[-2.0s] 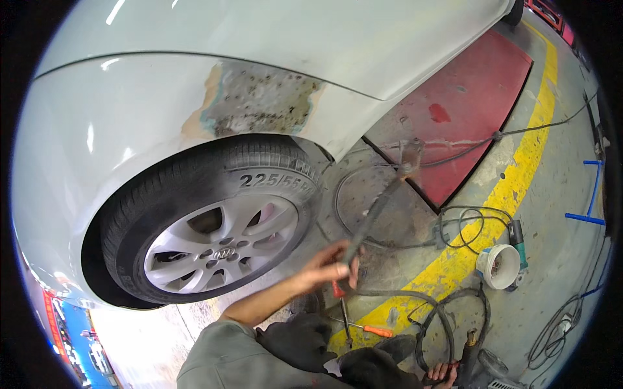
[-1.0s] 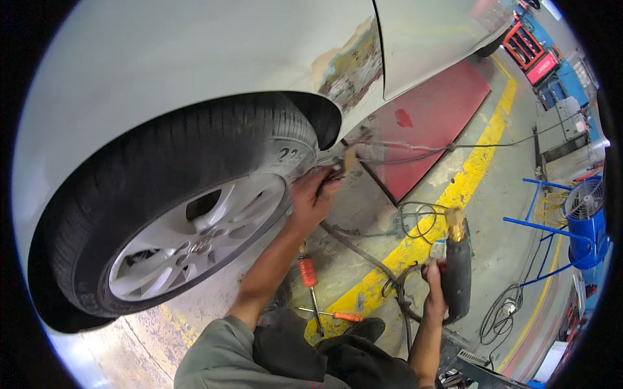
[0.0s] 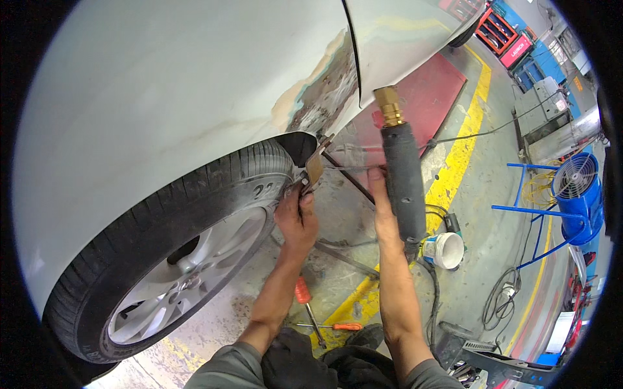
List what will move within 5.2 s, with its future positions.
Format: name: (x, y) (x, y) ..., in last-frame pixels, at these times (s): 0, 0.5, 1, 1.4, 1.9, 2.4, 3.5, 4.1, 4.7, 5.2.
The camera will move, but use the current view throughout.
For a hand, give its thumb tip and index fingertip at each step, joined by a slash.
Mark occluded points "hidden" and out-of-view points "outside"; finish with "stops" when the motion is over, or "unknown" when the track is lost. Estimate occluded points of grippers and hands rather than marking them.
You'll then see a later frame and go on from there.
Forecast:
copper ground clamp with cable: (313, 167) (315, 167) (314, 166) (315, 166) (322, 153) (351, 229) (412, 331) (322, 154) stops
black welding gun with brass tip: (404, 175) (373, 179) (371, 179) (372, 179) (381, 180) (383, 173) (524, 224) (470, 187) (438, 177) (412, 177)
left hand: (307, 194)/(303, 186) (305, 195)/(300, 185) (306, 192)/(298, 182) (308, 191)/(306, 184) (315, 171)/(318, 160) (324, 226)/(315, 218) (391, 251)/(365, 254) (334, 162)/(320, 176) stops
right hand: (369, 173)/(382, 169) (340, 180)/(358, 173) (340, 178)/(359, 170) (344, 176)/(352, 172) (348, 177)/(357, 172) (352, 173)/(361, 161) (511, 199)/(510, 192) (441, 176)/(446, 171) (410, 171)/(411, 168) (383, 177)/(392, 172)

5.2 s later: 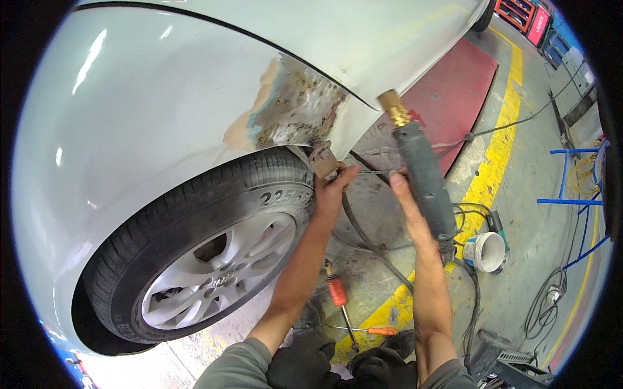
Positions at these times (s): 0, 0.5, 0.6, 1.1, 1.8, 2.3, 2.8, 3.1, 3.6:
black welding gun with brass tip: (424, 175) (387, 180) (387, 179) (385, 180) (387, 180) (388, 180) (386, 180) (387, 181) (409, 175)
left hand: (355, 166)/(343, 180) (354, 167)/(345, 176) (353, 167)/(344, 176) (355, 167)/(344, 175) (353, 164)/(345, 174) (353, 207)/(333, 187) (346, 228)/(335, 209) (344, 233)/(339, 218) (338, 253)/(334, 246)
right hand: (393, 177)/(404, 171) (365, 187)/(375, 172) (364, 187)/(375, 174) (361, 187)/(372, 169) (361, 187)/(372, 174) (363, 187)/(373, 172) (361, 186)/(374, 178) (362, 187)/(373, 175) (386, 181)/(395, 169)

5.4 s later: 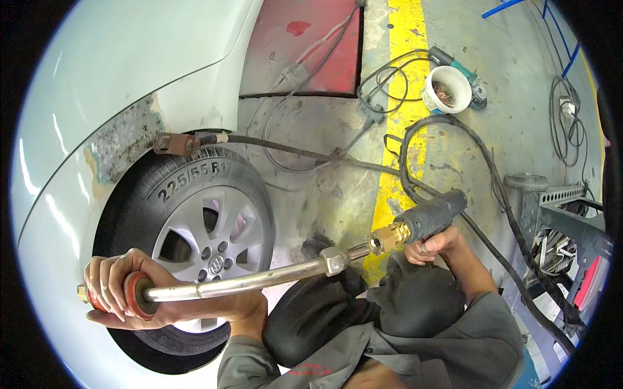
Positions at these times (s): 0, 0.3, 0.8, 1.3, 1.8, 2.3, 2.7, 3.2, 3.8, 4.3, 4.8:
black welding gun with brass tip: (428, 218) (421, 223) (389, 234) (458, 191) (483, 188) (477, 184) (472, 178) (469, 178) (490, 201) (471, 194) (464, 190)
slide hammer with orange grip: (229, 285) (226, 289) (173, 307) (189, 140) (239, 123) (230, 130) (230, 128) (225, 128) (287, 137) (244, 131) (238, 132)
left hand: (91, 314)/(92, 296) (98, 306)/(104, 287) (180, 349)/(184, 297) (212, 134)/(275, 118) (297, 91)/(331, 135) (282, 95)/(315, 138) (280, 95)/(310, 134) (245, 110)/(285, 93) (360, 119)/(364, 119) (286, 100)/(319, 116) (276, 102)/(307, 114)
right hand: (432, 248)/(427, 253) (423, 255)/(421, 259) (372, 271)/(366, 266) (441, 214)/(430, 211) (466, 201)/(458, 201) (460, 198)/(452, 199) (455, 195)/(449, 201) (455, 196)/(446, 198) (474, 208)/(464, 208) (455, 208)/(446, 210) (447, 204)/(439, 208)

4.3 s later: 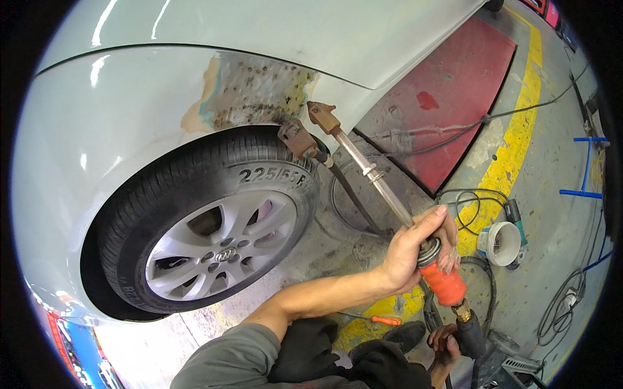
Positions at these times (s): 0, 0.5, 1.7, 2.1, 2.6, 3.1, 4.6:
slide hammer with orange grip: (394, 202) (386, 196) (405, 219) (383, 205) (378, 198) (380, 197) (396, 213)
left hand: (438, 204)/(450, 237) (427, 196)/(442, 227) (459, 243)/(459, 257) (432, 209)/(444, 242) (429, 204)/(439, 237) (420, 197)/(440, 221) (445, 221)/(451, 256)

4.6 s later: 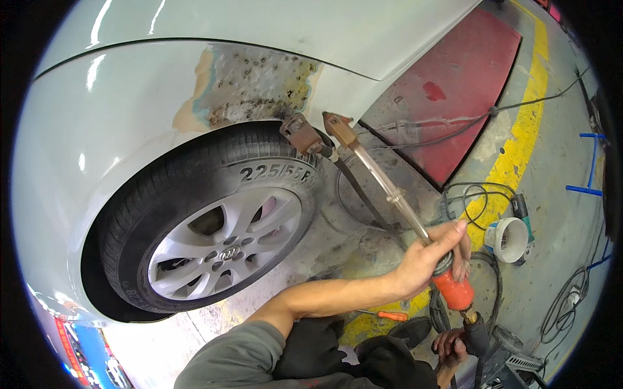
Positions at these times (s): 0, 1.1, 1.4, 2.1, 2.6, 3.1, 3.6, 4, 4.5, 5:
black welding gun with brass tip: (475, 336) (486, 322) (507, 311) (505, 300) (507, 295) (503, 298) (501, 302) (495, 319) (495, 313) (493, 309)
slide hammer with orange grip: (406, 212) (395, 194) (417, 188) (408, 186) (408, 182) (407, 186) (402, 183) (415, 200) (412, 188) (408, 182)
left hand: (457, 221)/(462, 257) (448, 196)/(462, 225) (466, 202)/(486, 212) (457, 197)/(478, 198) (459, 194)/(480, 196) (456, 200)/(473, 199) (403, 152)/(403, 145) (474, 251)/(472, 231) (467, 228)/(469, 221) (461, 220)/(462, 213)
right hand: (460, 340)/(451, 338) (473, 330)/(462, 327) (505, 330)/(491, 328) (508, 318)/(490, 323) (511, 314)/(494, 319) (507, 316)/(490, 323) (504, 319)/(487, 323) (496, 333)/(479, 335) (497, 329)/(479, 330) (494, 327)/(476, 329)

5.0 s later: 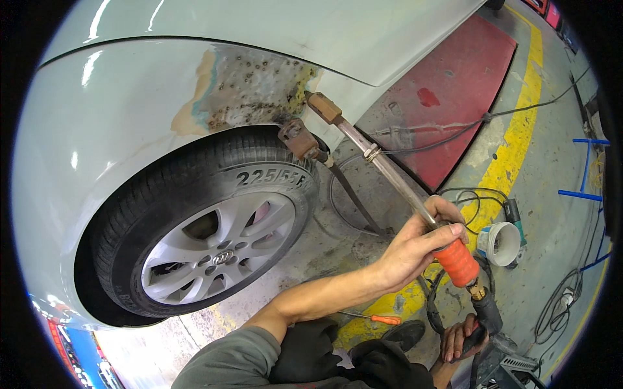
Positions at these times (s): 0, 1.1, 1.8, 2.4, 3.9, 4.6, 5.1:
black welding gun with brass tip: (487, 311) (484, 311) (478, 322) (482, 318) (467, 306) (465, 324) (456, 321)
slide hammer with orange grip: (404, 189) (409, 200) (404, 199) (402, 190) (398, 191) (413, 199) (401, 189)
left hand: (457, 226)/(457, 218) (419, 180)/(426, 187) (453, 220)/(454, 233) (451, 210)/(454, 223) (403, 172)/(420, 183) (418, 188)/(433, 208) (401, 169)/(415, 192)
right hand: (488, 329)/(470, 331) (485, 330)/(466, 332) (469, 340)/(458, 333) (470, 334)/(460, 331) (477, 328)/(459, 332) (463, 340)/(445, 342) (440, 335)/(434, 336)

